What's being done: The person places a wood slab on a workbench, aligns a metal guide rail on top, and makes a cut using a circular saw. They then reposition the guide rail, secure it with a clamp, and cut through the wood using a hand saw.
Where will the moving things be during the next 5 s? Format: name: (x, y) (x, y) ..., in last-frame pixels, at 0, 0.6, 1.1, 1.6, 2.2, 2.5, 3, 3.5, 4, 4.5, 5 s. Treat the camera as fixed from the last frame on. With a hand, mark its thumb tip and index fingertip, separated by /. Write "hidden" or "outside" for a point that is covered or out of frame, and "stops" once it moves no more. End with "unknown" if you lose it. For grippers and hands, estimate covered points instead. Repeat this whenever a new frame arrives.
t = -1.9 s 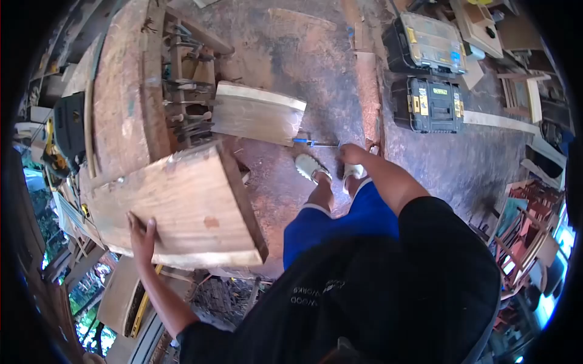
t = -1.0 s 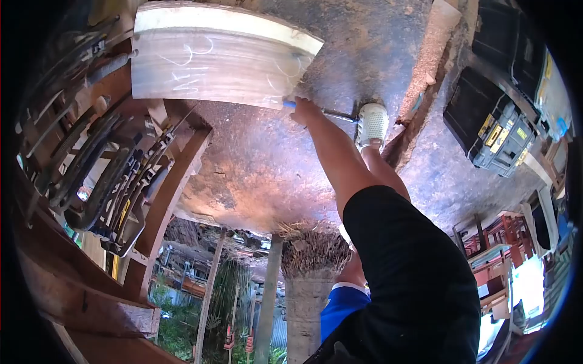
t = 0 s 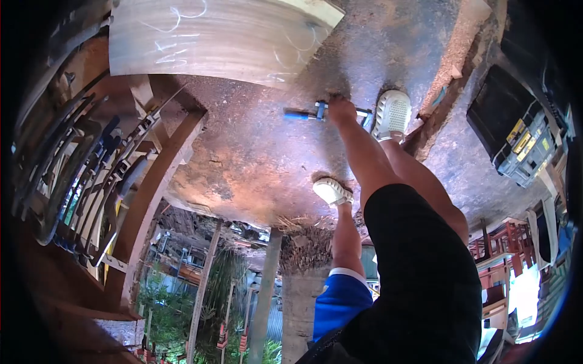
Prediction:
large live-edge wood slab: hidden hidden (78, 318) (105, 322) (115, 332) (93, 345) (96, 350) (107, 347) (106, 305) (102, 314) (105, 316)
blue-handled bar clamp: (332, 112) (452, 69) hidden hidden hidden hidden hidden hidden hidden hidden hidden
short chalk-marked wood offcut: (219, 38) (219, 38) (219, 38) (219, 38) (219, 38) (234, 26) (239, 15) outside outside hidden hidden
left hand: (119, 340)/(108, 331) (89, 342)/(79, 325) unknown
right hand: (334, 104)/(335, 103) (457, 90)/(456, 87) unknown

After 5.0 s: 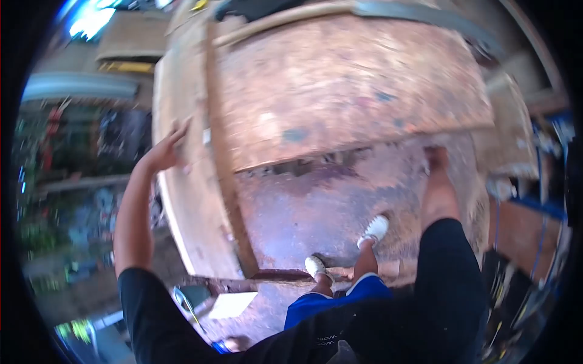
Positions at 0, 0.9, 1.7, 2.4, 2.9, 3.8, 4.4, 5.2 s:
large live-edge wood slab: (196, 168) (216, 150) (204, 155) (240, 170) (181, 145) stops
left hand: (187, 172)/(188, 120) (189, 173)/(184, 122) (176, 242)/(191, 237) (156, 225)/(164, 221) (147, 187)/(151, 184) (140, 97)/(142, 98) (155, 38)/(158, 37) outside
right hand: (425, 144)/(430, 145) (330, 230)/(339, 217) (220, 270)/(239, 254) (246, 313)/(261, 301) (126, 149)/(126, 140) (151, 47)/(158, 40) outside (182, 7)/(186, 5)

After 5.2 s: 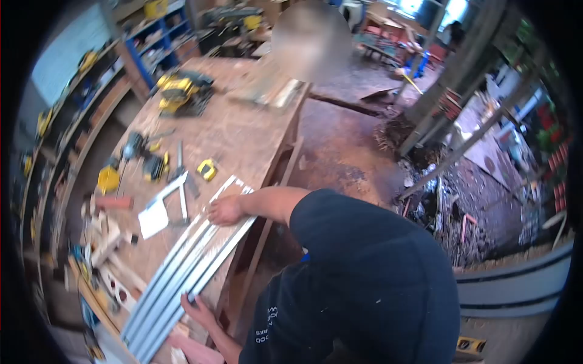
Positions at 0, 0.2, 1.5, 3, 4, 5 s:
metal guide rail with black stripes: (187, 264) (192, 255) (193, 261) (193, 265) (231, 236) (315, 163)
left hand: (196, 297)/(185, 294) (193, 298)/(182, 294) (155, 276)/(152, 277) (147, 289)/(139, 283) (158, 266)/(157, 269) (352, 165)/(349, 163)
right hand: (221, 228)/(214, 224) (227, 219)/(219, 210) (231, 192)/(235, 193) (255, 216)/(251, 224) (294, 210)/(289, 214) (396, 158)/(393, 149)

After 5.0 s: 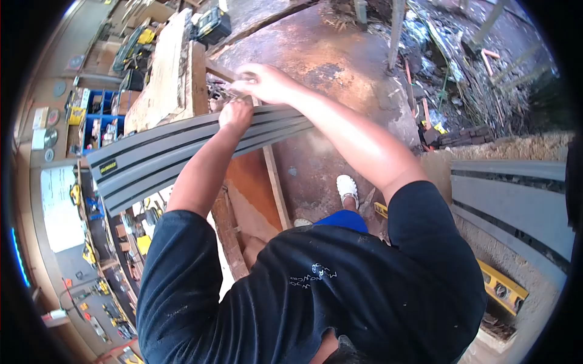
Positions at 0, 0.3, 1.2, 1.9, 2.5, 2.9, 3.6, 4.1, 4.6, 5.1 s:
metal guide rail with black stripes: (210, 141) (187, 144) (206, 87) (179, 81) (174, 59) (161, 60) (168, 55) (171, 59) (176, 57) (176, 55)
left hand: (245, 109)/(244, 108) (265, 101)/(266, 96) (169, 153)/(185, 131) (214, 106)/(204, 104) (154, 84)/(162, 76) (148, 78)/(157, 71) (150, 76)/(157, 79) (147, 83)/(148, 91) stops
right hand: (237, 91)/(241, 75) (161, 148)/(154, 133) (211, 82)/(219, 80) (175, 52)/(179, 49) (271, 53)/(279, 48) (218, 30)/(227, 21) (199, 23)/(206, 19) (188, 33)/(194, 32) (183, 35)/(188, 35) (182, 33)/(186, 35)

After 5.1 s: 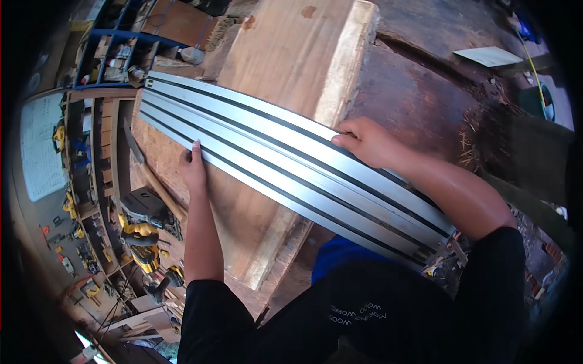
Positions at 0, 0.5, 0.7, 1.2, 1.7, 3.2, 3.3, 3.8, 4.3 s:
metal guide rail with black stripes: (282, 164) (276, 158) (276, 156) stops

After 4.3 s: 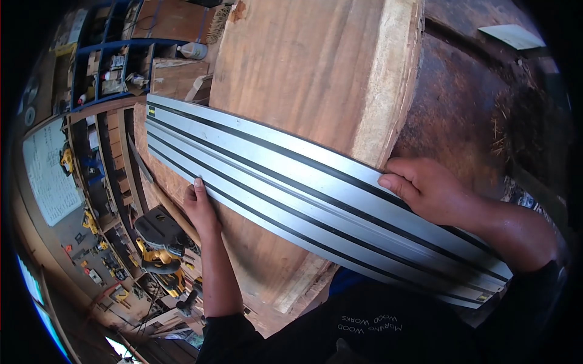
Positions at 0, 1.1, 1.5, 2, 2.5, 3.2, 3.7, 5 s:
right hand: (383, 178)/(392, 185) (382, 177)/(391, 185) (382, 178)/(390, 186) (383, 178)/(391, 186) (382, 178)/(391, 186) (383, 178)/(392, 186) (383, 179)/(390, 189) (262, 225)/(249, 199)

